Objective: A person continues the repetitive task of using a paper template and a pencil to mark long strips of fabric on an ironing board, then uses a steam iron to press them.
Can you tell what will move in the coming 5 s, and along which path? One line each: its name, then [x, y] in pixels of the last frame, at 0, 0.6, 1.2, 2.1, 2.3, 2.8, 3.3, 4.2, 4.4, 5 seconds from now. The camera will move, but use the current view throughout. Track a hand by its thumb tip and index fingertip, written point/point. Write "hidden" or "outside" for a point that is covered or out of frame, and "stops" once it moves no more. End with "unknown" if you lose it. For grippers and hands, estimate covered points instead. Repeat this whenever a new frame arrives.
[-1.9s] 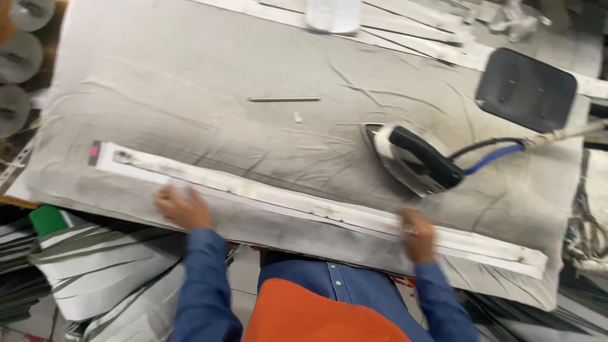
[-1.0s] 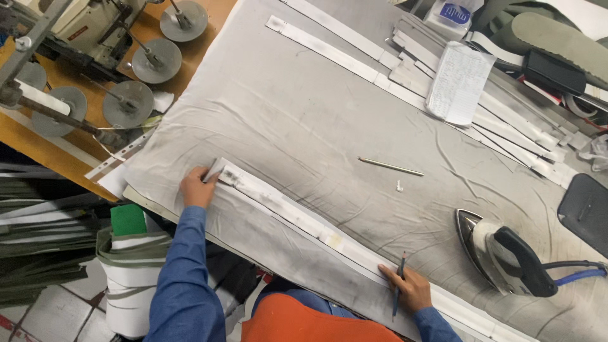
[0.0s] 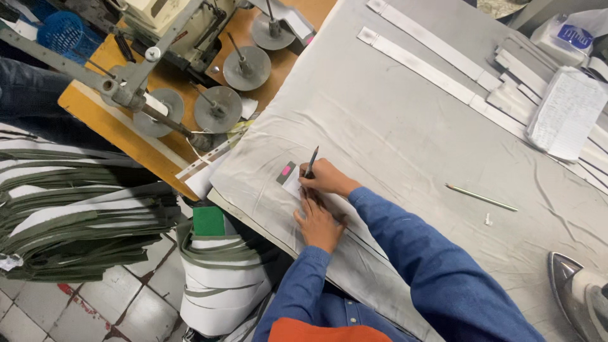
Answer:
blue pencil: [312, 163] [341, 222] [429, 295] outside outside outside outside outside outside outside
left hand: [348, 228]/[317, 205] [292, 208]/[303, 190] [388, 265]/[397, 259] [459, 322]/[482, 324] [458, 322]/[481, 325] outside outside outside outside outside
right hand: [301, 184]/[305, 183] [320, 216]/[321, 215] [404, 276]/[405, 273] outside outside outside outside outside outside outside

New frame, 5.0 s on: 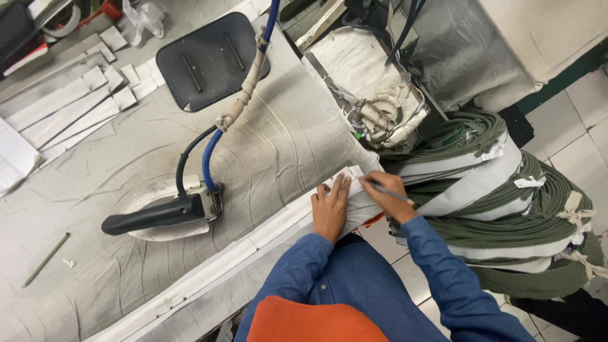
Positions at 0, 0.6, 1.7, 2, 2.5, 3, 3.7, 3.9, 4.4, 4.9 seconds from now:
steam iron with black handle: [163, 213] [163, 213] [278, 174] [367, 145] [354, 154] [331, 169] [288, 201] [266, 221] [211, 263] [133, 307]
blue pencil: [388, 192] [368, 181] [267, 202] [372, 157] [362, 166] [337, 183] [295, 219] [269, 238] [209, 286] [125, 338]
left hand: [339, 202]/[348, 183] [337, 194]/[341, 185] [342, 194]/[343, 192] [340, 197]/[344, 185] [314, 200]/[320, 192] [291, 218]/[296, 212] [254, 247]/[258, 238] [234, 260]/[241, 255] [194, 303]/[189, 290] outside/[128, 329]
right hand: [359, 182]/[359, 179] [350, 174]/[345, 176] [241, 212]/[247, 187] [348, 172]/[348, 152] [340, 183]/[338, 160] [322, 206]/[314, 184] [278, 239]/[274, 217] [253, 256]/[251, 234] [191, 303]/[191, 278] outside/[116, 329]

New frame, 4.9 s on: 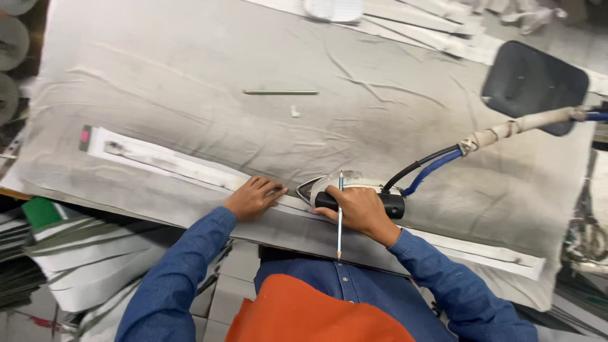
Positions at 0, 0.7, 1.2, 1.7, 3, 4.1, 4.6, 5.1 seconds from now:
steam iron with black handle: [350, 197] [200, 157] [157, 145] [126, 130] [490, 143] stops
blue pencil: [340, 216] [161, 169] [109, 152] [70, 140] [503, 139] [136, 178] [235, 210] [345, 244]
left hand: [278, 207]/[284, 196] [139, 166]/[145, 156] [104, 156]/[110, 145] [84, 151]/[82, 133] [255, 205]/[259, 198] [115, 156]/[120, 157] [217, 196]/[224, 189] [311, 224]/[321, 218]
right hand: [318, 217]/[330, 201] [139, 171]/[162, 157] [85, 154]/[112, 140] [46, 138]/[77, 127] [497, 97]/[512, 89] [136, 184]/[132, 177] [234, 215]/[231, 207] [337, 243]/[333, 232]

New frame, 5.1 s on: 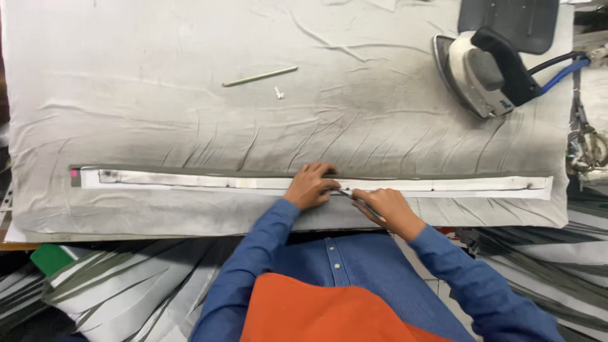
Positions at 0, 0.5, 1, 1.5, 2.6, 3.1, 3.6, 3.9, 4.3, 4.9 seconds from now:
blue pencil: [365, 206] [417, 207] [516, 206] [588, 203] [363, 197] [190, 269] [320, 207] [174, 238] [334, 236] [355, 227]
long white paper template: [328, 184] [328, 184] [328, 184] [328, 184] [328, 184] [328, 184] [344, 178] [305, 125] stops
green and white fabric strip: [328, 192] [328, 192] [328, 192] [328, 192] [291, 189] [117, 280] [39, 232] stops
green and white fabric strip: hidden hidden hidden hidden hidden hidden outside [60, 323] [106, 273] [283, 241]
left hand: [326, 198]/[334, 190] [365, 197]/[376, 188] [466, 193]/[482, 184] [479, 189]/[492, 175] [271, 195]/[266, 200] [43, 334]/[56, 340] outside [77, 338]/outside [91, 314]/[61, 311] [209, 249]/[206, 208]
right hand: [357, 208]/[350, 199] [416, 209]/[407, 199] [517, 208]/[507, 198] [560, 194]/[557, 182] [341, 202]/[349, 196] [188, 278]/[191, 269] [310, 201]/[303, 186] [131, 227]/[132, 220] [305, 234]/[300, 224] [342, 271]/[338, 260]

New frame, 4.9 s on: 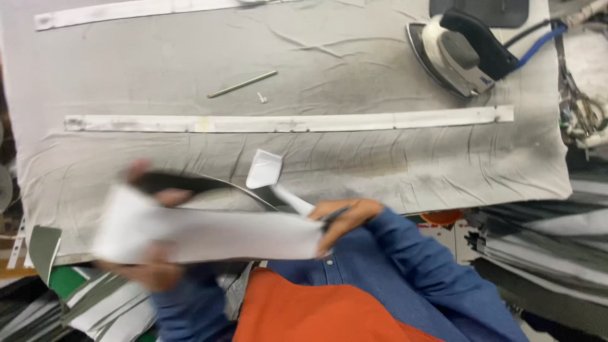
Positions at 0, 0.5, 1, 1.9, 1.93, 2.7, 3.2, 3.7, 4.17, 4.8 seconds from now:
blue pencil: [334, 217] [452, 175] [515, 166] [513, 169] [513, 168] [411, 164] [415, 193] [547, 167] [507, 175] [509, 176]
long white paper template: [290, 123] [290, 123] [290, 123] [290, 123] [290, 123] [288, 156] [302, 178] [300, 180] [314, 176] [319, 177]
green and white fabric strip: [257, 235] [326, 179] [316, 179] [308, 176] [306, 177] [305, 180] [305, 180] [317, 182] [324, 181] [324, 181]
left hand: [175, 246]/[174, 210] [187, 180]/[169, 195] [164, 196]/[149, 208] [97, 210]/[83, 208] [94, 208]/[81, 209] [205, 170]/[212, 158] [277, 197]/[285, 182] [276, 197]/[291, 183] [296, 191]/[303, 183] [300, 190]/[306, 182]
right hand: [325, 261]/[322, 251] [443, 194]/[445, 183] [499, 170]/[507, 163] [508, 168]/[515, 152] [509, 166]/[516, 151] [404, 157]/[399, 154] [415, 184]/[406, 174] [535, 154]/[541, 157] [501, 168]/[501, 157] [504, 169]/[503, 158]

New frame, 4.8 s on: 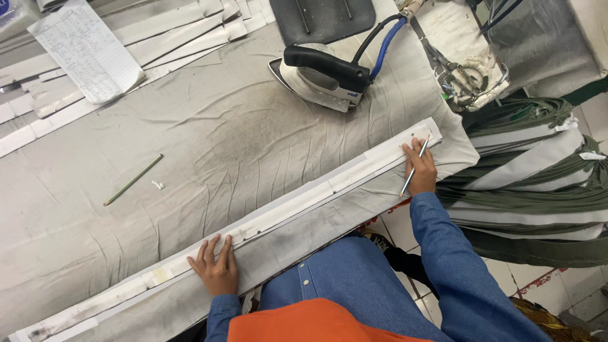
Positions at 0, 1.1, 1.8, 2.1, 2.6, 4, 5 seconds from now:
blue pencil: [415, 165] [355, 179] [252, 240] [253, 242] [254, 243] outside [57, 337]
long white paper template: [242, 233] [249, 226] [225, 243] [224, 244] [219, 247] [60, 326] [60, 326]
green and white fabric strip: [245, 240] [245, 240] [199, 269] [194, 272] [180, 278] [77, 327] [77, 327]
left hand: [230, 252]/[231, 244] [208, 265]/[179, 265] [61, 329]/[46, 330] [37, 337]/[24, 337] outside [78, 320]/[36, 338] outside
right hand: [409, 159]/[404, 150] [347, 174]/[347, 169] [248, 238]/[234, 236] [249, 240]/[232, 239] [251, 239]/[236, 238] outside outside

